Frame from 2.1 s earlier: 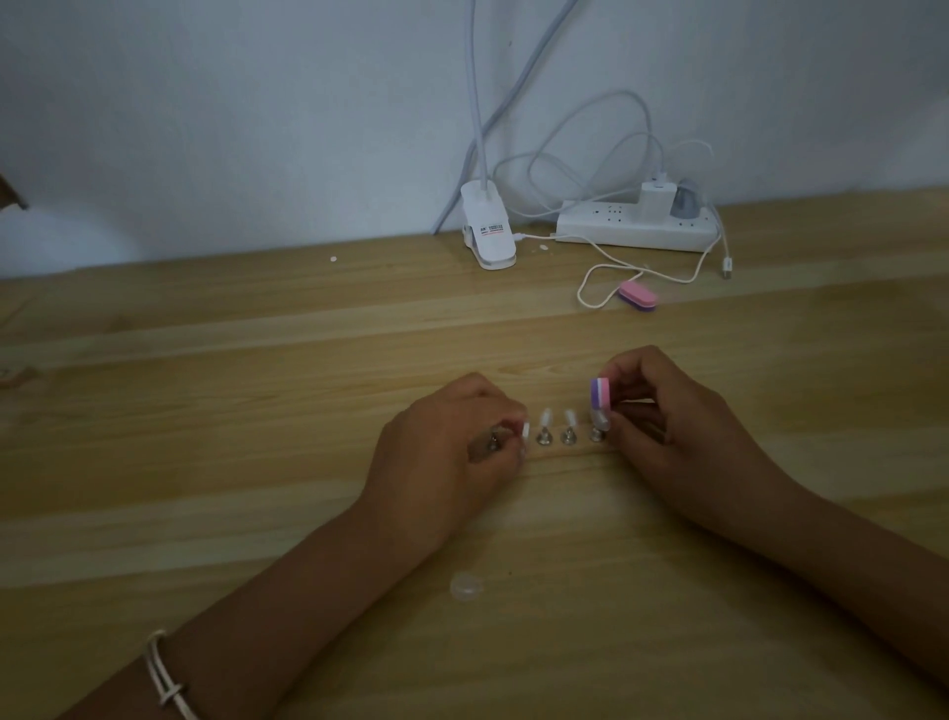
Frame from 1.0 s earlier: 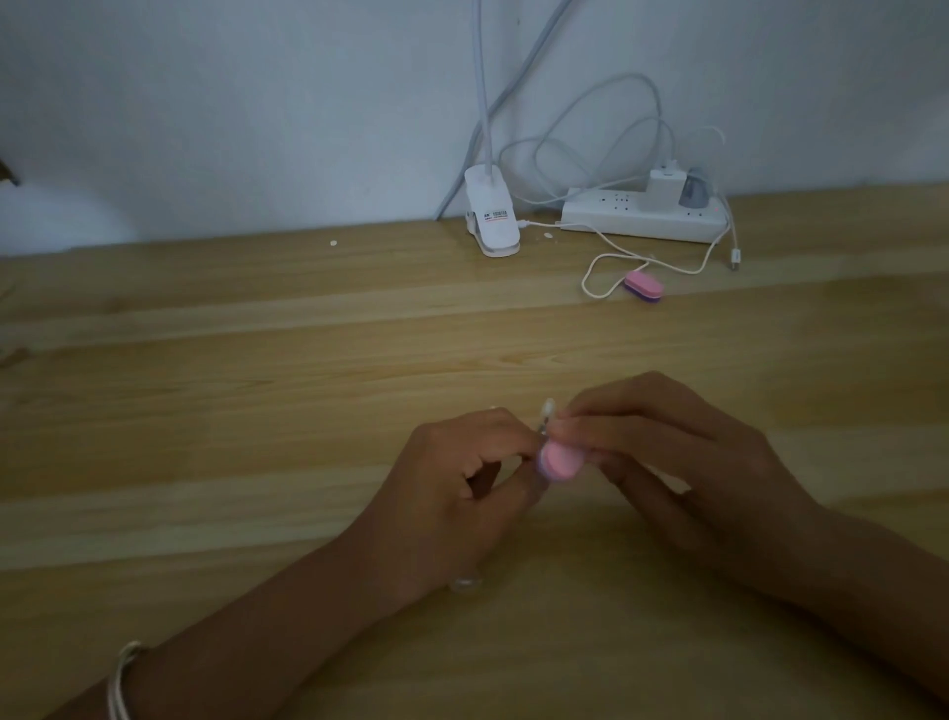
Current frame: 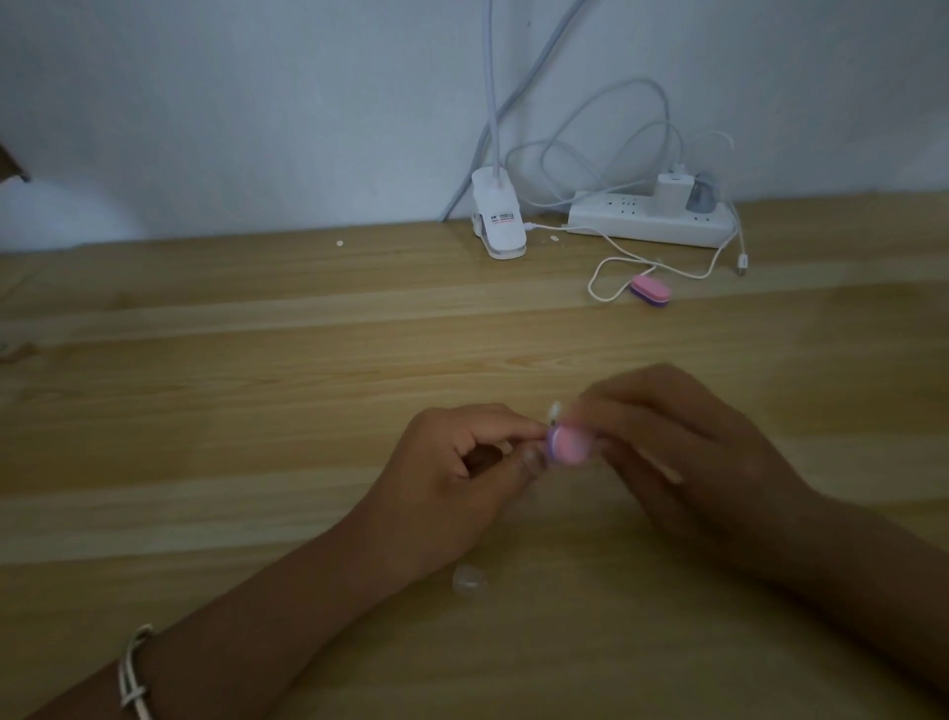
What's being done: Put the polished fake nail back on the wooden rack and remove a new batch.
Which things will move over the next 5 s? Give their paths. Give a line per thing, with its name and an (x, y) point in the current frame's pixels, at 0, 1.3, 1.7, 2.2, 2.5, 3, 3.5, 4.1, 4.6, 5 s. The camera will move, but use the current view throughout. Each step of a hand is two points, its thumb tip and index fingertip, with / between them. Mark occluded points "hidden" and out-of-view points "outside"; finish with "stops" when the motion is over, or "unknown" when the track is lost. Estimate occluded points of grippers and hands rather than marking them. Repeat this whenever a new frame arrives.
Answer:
pink and purple nail buffer: (569, 442) (562, 472) (563, 451) (531, 510) (531, 510) (545, 473) (557, 442) (548, 468) (567, 447) (542, 487)
left hand: (545, 447)/(572, 445) (562, 470)/(580, 492) (551, 446)/(552, 493) (545, 446)/(554, 492) (542, 447)/(550, 492) (542, 449)/(543, 491) (533, 435)/(531, 480) (536, 446)/(535, 489) stops
right hand: (590, 424)/(554, 422) (587, 458)/(564, 433) (591, 440)/(569, 415) (576, 477)/(528, 468) (577, 469)/(521, 465) (584, 444)/(548, 435) (587, 434)/(563, 409) (583, 446)/(548, 415) (592, 433)/(563, 416) (575, 456)/(544, 437)

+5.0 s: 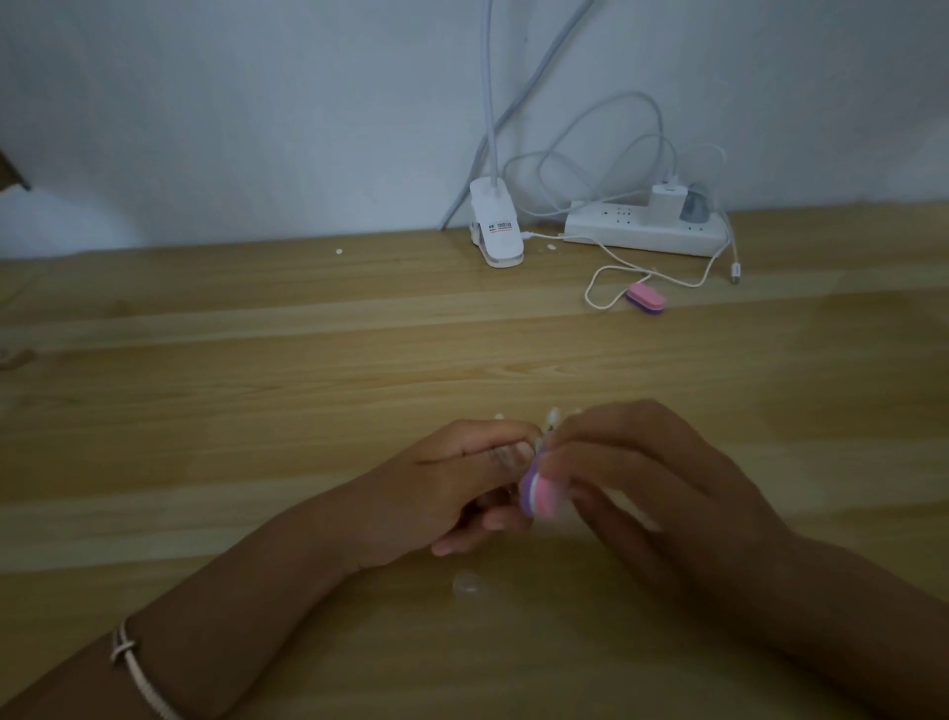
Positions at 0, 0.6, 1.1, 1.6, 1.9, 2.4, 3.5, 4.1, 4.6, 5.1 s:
pink and purple nail buffer: (541, 491) (577, 444) (577, 445) (561, 469) (547, 494) (558, 500) (544, 511) (577, 438) (548, 486) (611, 451)
fake nail on metal stand: (543, 455) (550, 467) (558, 465) hidden hidden hidden (552, 394) (549, 448) (548, 451) (546, 456)
left hand: (536, 449)/(537, 500) (553, 471)/(559, 491) (552, 476)/(573, 482) (556, 479)/(575, 477) (555, 485)/(576, 478) (556, 483)/(585, 472) (558, 464)/(578, 505) (546, 445)/(547, 489) (547, 452)/(544, 497) (548, 448)/(534, 496)
right hand: (573, 461)/(543, 442) (605, 435)/(563, 417) (603, 439)/(562, 431) (599, 448)/(557, 434) (586, 475)/(541, 471) (595, 473)/(547, 469) (579, 489)/(550, 458) (608, 426)/(572, 405) (591, 460)/(552, 438) (615, 435)/(594, 404)

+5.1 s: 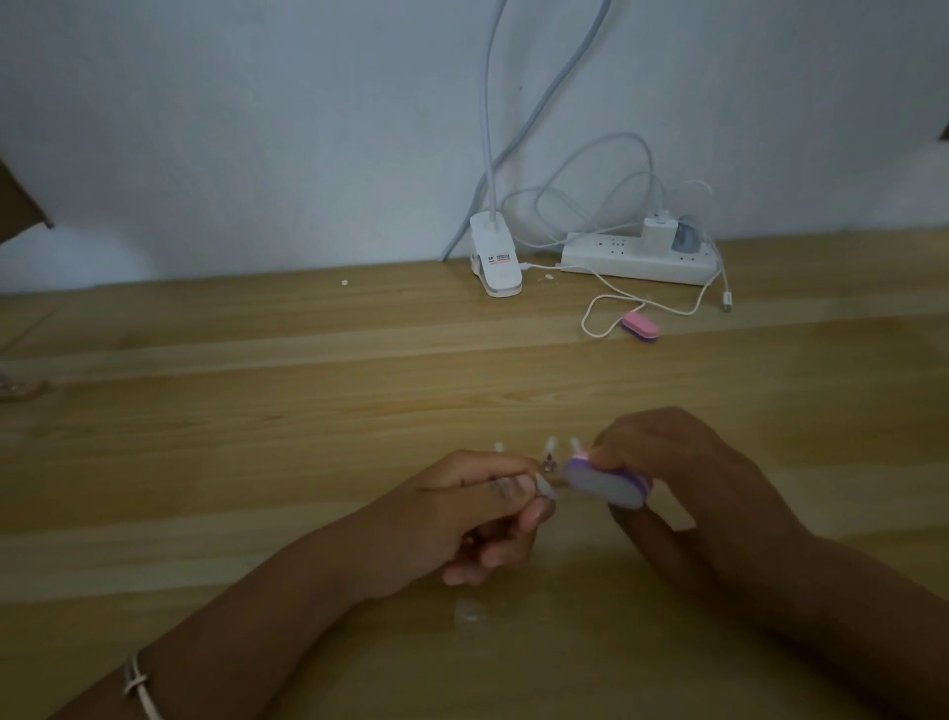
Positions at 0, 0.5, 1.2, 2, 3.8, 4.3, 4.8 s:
pink and purple nail buffer: (605, 481) (571, 486) (578, 466) (554, 523) (578, 467) (566, 507) (551, 553)
left hand: (545, 478)/(532, 525) (544, 474)/(539, 525) (543, 478)/(529, 527) (547, 482)/(547, 536) (538, 489)/(527, 539) (553, 504)/(547, 545) (555, 491)/(561, 533)
right hand: (608, 465)/(588, 435) (576, 486)/(553, 447) (603, 456)/(584, 445) (579, 492)/(552, 465) (575, 472)/(554, 459) unknown

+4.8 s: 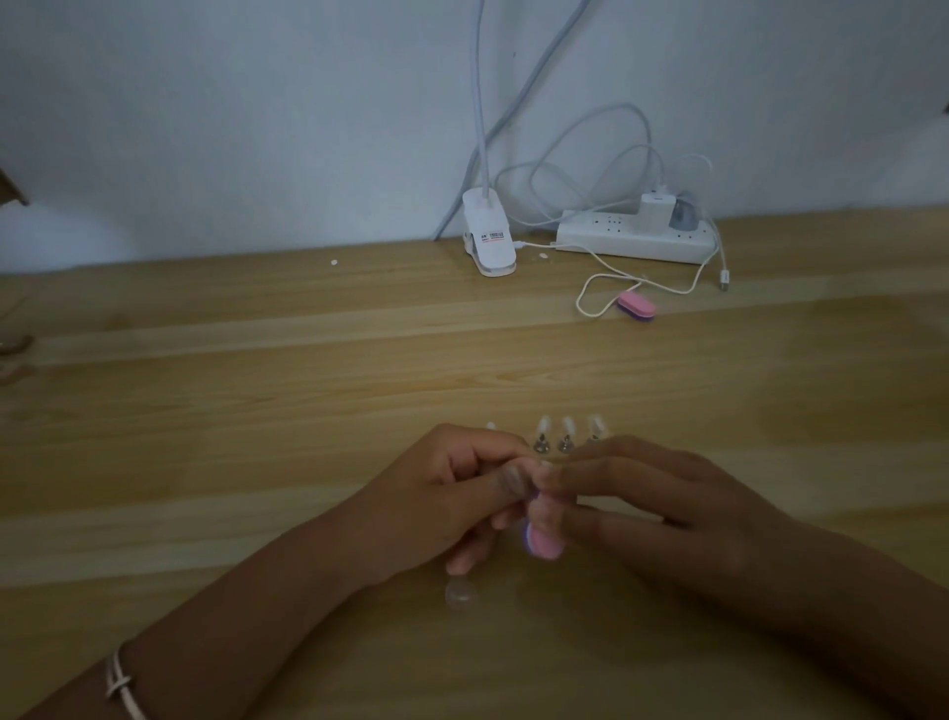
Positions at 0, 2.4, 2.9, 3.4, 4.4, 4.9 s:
pink and purple nail buffer: (543, 531) hidden (585, 442) (533, 512) (564, 459) (528, 498)
left hand: (547, 470)/(552, 512) (533, 461)/(559, 464) (536, 456)/(558, 474) (532, 457)/(560, 473) (543, 458)/(558, 490) (526, 457)/(556, 482)

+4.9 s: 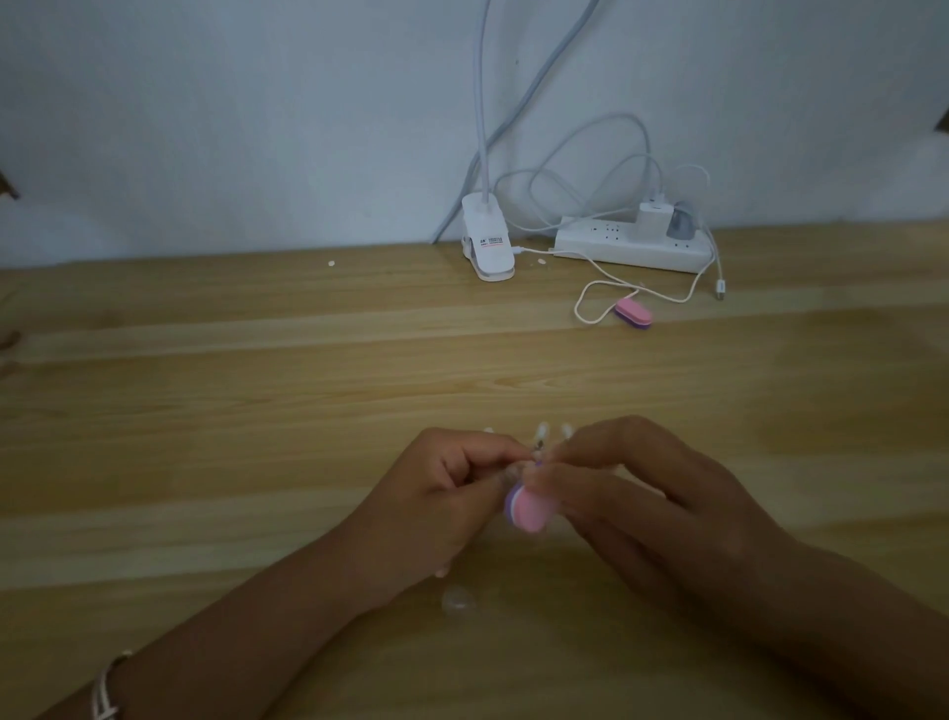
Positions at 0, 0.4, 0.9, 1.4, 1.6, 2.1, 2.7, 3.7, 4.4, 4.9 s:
pink and purple nail buffer: (528, 506) (544, 486) (548, 480) (562, 454) (538, 492) (535, 508) (591, 443) (556, 470) (542, 478) (561, 457)
left hand: (525, 464)/(556, 490) (530, 459)/(551, 490) (534, 464)/(551, 487) (539, 465)/(554, 491) (534, 483)/(561, 479) (541, 489)/(564, 483) (557, 494)/(568, 494) (541, 487)/(545, 466) (547, 485)/(548, 468) (554, 478)/(548, 459)
right hand: (567, 488)/(530, 462) (581, 467)/(541, 453) (580, 456)/(549, 432) (575, 466)/(557, 439) (547, 528)/(526, 487) (560, 542)/(536, 511) (617, 440)/(580, 416) (593, 461)/(556, 437) (575, 462)/(550, 436) (594, 445)/(566, 419)

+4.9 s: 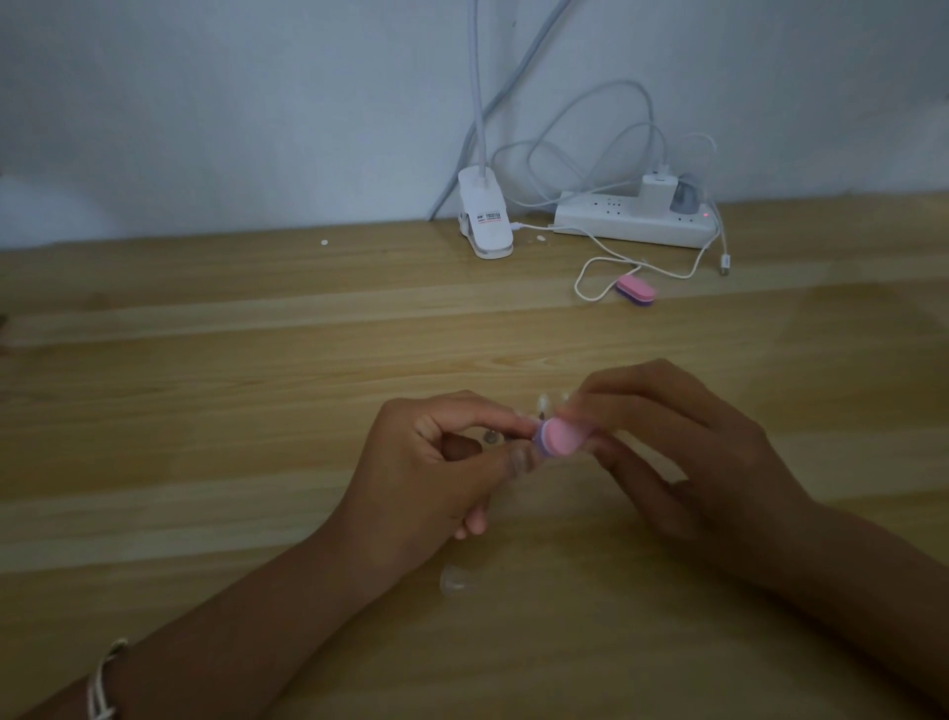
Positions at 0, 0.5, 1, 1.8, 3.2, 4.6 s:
pink and purple nail buffer: (560, 435) (539, 463) (577, 423) (531, 511) (578, 436) (600, 383)
fake nail on metal stand: hidden hidden (540, 429) hidden (546, 449) (495, 390)
left hand: (553, 457)/(548, 437) (541, 458)/(544, 435) (540, 435)/(559, 454) (544, 439)/(551, 487) (544, 451)/(552, 498) (500, 398)/(512, 388)
right hand: (595, 422)/(566, 397) (577, 445)/(543, 417) (601, 410)/(570, 383) (562, 479)/(529, 474) (597, 427)/(571, 391) (599, 403)/(594, 397)

